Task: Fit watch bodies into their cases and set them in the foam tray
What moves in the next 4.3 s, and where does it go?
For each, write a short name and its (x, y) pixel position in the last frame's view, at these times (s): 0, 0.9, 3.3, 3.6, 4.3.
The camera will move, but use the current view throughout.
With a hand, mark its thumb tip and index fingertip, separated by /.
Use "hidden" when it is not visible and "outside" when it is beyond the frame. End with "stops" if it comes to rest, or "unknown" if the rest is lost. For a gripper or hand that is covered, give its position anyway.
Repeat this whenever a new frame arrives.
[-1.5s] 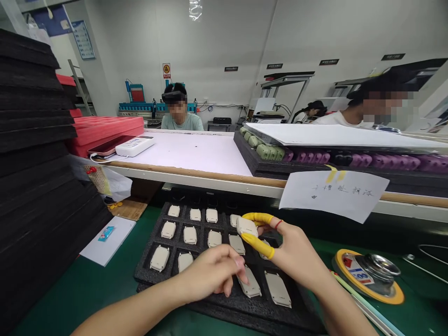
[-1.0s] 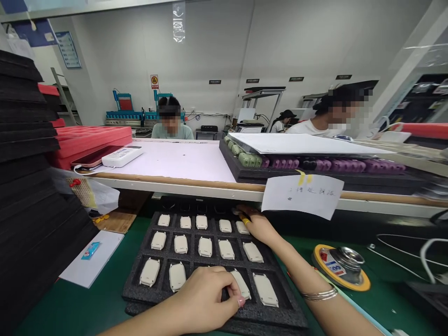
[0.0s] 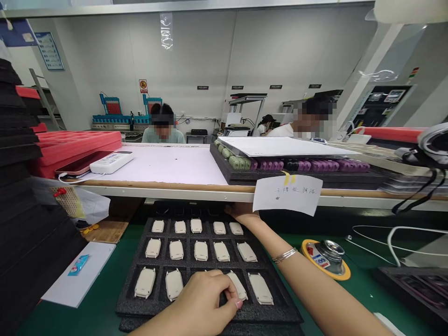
left hand: (237, 301)/(239, 307) (238, 303)/(240, 308) (224, 294)/(217, 291) (175, 226)/(170, 221) (184, 211)/(184, 214)
right hand: (222, 205)/(223, 199) (202, 208)/(201, 205) (176, 210)/(177, 205) (177, 211)/(180, 209) unknown

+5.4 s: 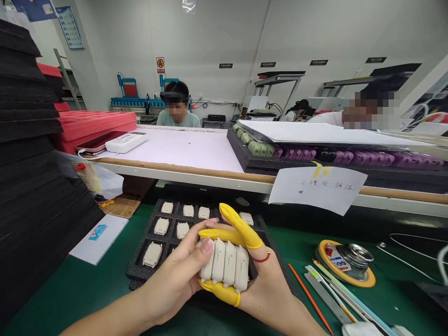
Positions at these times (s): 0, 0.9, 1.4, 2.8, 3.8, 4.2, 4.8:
stack of four beige smartwatch bodies: (224, 263) (223, 267) (222, 268) (219, 275) (227, 266) (225, 266) (218, 264)
left hand: (213, 235)/(222, 223) (246, 309)/(232, 244) (248, 313)/(230, 244) (243, 292)/(243, 258) (227, 280)/(231, 242) (228, 267)/(232, 241) (241, 284)/(228, 241)
right hand: (201, 277)/(219, 211) (201, 283)/(208, 217) (205, 287)/(208, 226) unknown

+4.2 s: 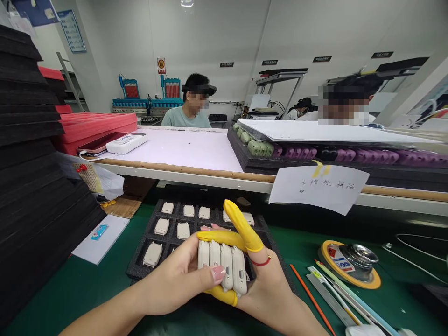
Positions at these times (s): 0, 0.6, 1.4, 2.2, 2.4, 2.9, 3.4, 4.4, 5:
stack of four beige smartwatch bodies: (222, 266) (215, 264) (217, 272) (221, 281) (216, 282) (205, 262) (198, 256) (203, 264) (208, 268)
left hand: (225, 267)/(230, 241) (238, 284)/(226, 241) (235, 295)/(232, 250) (242, 304)/(247, 262) (243, 305)/(244, 262) (237, 299)/(221, 239) (228, 287)/(213, 234) (221, 271)/(218, 224) (235, 303)/(223, 231)
right hand: (202, 283)/(212, 220) (203, 272)/(205, 226) (244, 235)/(222, 208) (201, 277)/(202, 224) (211, 269)/(201, 225) (252, 233)/(260, 168) unknown

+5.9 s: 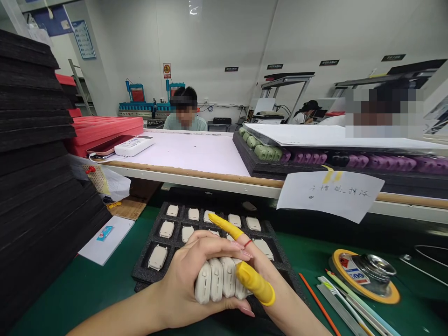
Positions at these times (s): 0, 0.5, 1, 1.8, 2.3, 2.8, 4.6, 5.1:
stack of four beige smartwatch bodies: (221, 280) (221, 278) (197, 275) (197, 281) (197, 281) (199, 280) (197, 277) (199, 276)
orange plastic pry stick: (319, 303) (319, 303) (311, 288) (278, 306) (237, 330) (268, 308) (314, 313) (225, 327)
left hand: (256, 320)/(245, 248) (249, 301)/(246, 255) (210, 288)/(202, 258) (209, 291)/(194, 275) (209, 291)/(194, 274) (210, 290)/(196, 272) (205, 282)/(192, 268) (200, 285)/(194, 269)
right hand: (234, 263)/(208, 219) (232, 261)/(205, 232) (329, 306)/(317, 309) unknown

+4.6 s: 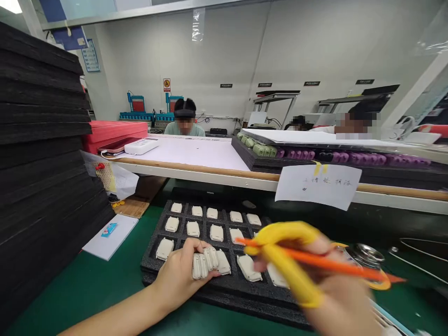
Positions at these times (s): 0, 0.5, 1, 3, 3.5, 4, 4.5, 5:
stack of four beige smartwatch bodies: (205, 263) (207, 263) (209, 265) (222, 284) (245, 279) (250, 271) (251, 277) (240, 277)
orange plastic pry stick: (315, 260) (238, 301) (228, 308) (329, 303) stops
left hand: (213, 269)/(201, 254) (208, 273)/(202, 255) (207, 270)/(205, 255) (243, 309)/(229, 254) (264, 302)/(267, 260) (272, 307)/(253, 245) (271, 326)/(262, 261) (268, 313)/(257, 261)
right hand: (251, 257)/(249, 253) (226, 284)/(220, 287) (229, 281)/(225, 306) unknown

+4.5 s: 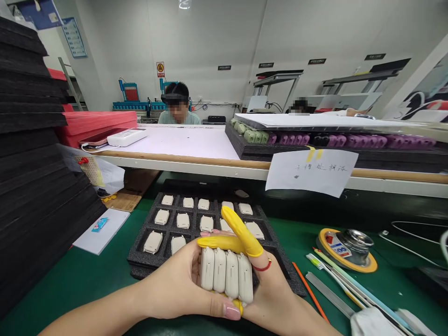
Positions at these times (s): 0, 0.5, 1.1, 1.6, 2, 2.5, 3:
stack of four beige smartwatch bodies: (226, 273) (217, 273) (208, 262) (209, 263) (211, 271) (211, 268) (206, 258)
clear protective screen film: hidden hidden hidden (220, 262) (257, 205) (234, 252) (219, 250)
left hand: (242, 322)/(241, 255) (242, 307)/(235, 255) (235, 294)/(231, 240) (212, 243)/(232, 247) (203, 248)/(233, 253) (199, 245)/(228, 247) (208, 242)/(220, 242)
right hand: (206, 298)/(210, 229) (225, 316)/(234, 223) (239, 296)/(234, 240) (221, 279)/(227, 273) (278, 237)/(286, 228) (256, 282)/(246, 270) (221, 302)/(210, 269)

